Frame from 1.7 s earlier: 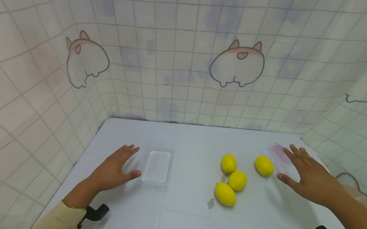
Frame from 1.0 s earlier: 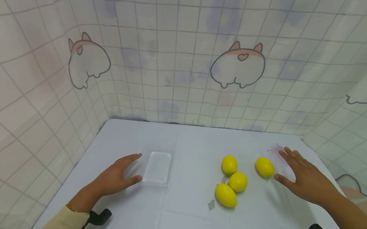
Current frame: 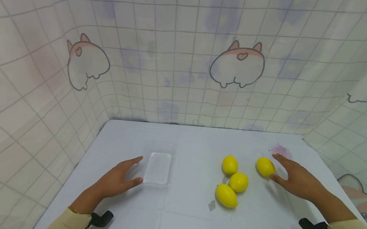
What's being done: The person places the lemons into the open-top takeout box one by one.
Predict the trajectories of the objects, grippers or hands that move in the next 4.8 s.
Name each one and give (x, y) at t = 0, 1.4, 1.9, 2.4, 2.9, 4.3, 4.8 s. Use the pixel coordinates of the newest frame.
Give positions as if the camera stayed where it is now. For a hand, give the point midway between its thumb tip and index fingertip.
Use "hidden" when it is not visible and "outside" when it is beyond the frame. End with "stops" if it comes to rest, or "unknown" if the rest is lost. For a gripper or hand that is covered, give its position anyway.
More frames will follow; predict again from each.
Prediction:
yellow lemon: (265, 167) (265, 167) (266, 168) (265, 169) (261, 164) (231, 155) (223, 156)
right hand: (267, 164) (261, 166) (261, 167) (258, 167) (254, 161) (227, 152) (219, 153)

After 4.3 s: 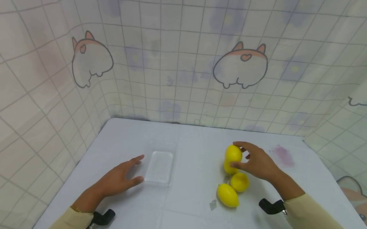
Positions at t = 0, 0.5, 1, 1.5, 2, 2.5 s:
yellow lemon: (233, 155) (226, 156) (218, 156) (209, 157) (200, 157) (190, 159)
right hand: (229, 152) (221, 153) (214, 153) (205, 155) (197, 155) (187, 157)

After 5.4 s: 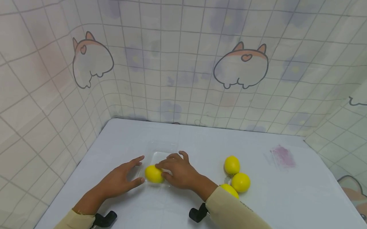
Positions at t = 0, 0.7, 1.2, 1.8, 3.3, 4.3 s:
right hand: (159, 167) (154, 169) (154, 169) (164, 166) (226, 172) (236, 178)

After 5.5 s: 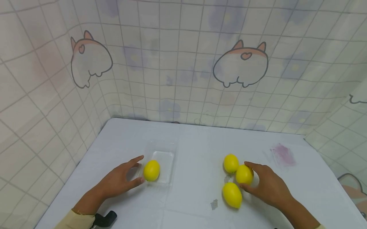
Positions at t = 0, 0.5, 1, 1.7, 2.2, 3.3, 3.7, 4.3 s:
yellow lemon: (244, 176) (237, 167) (224, 162) (209, 160) (199, 160) (179, 163) (174, 163) (170, 165)
right hand: (239, 172) (233, 164) (220, 160) (207, 159) (196, 159) (177, 161) (173, 161) (167, 162)

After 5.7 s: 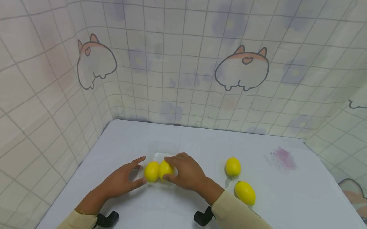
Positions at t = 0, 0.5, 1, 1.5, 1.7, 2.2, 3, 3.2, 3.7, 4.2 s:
right hand: (164, 166) (164, 168) (164, 167) (167, 166) (171, 166) (183, 165) (211, 168) (215, 169) (227, 174) (237, 181)

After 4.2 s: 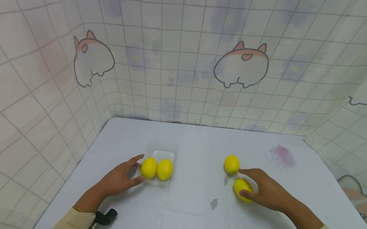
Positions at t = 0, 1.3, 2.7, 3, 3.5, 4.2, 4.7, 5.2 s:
yellow lemon: (243, 190) (245, 189) (226, 165) (218, 160) (210, 156) (199, 151) (191, 151) (185, 150)
right hand: (235, 179) (239, 186) (223, 163) (216, 158) (209, 153) (198, 150) (190, 149) (184, 148)

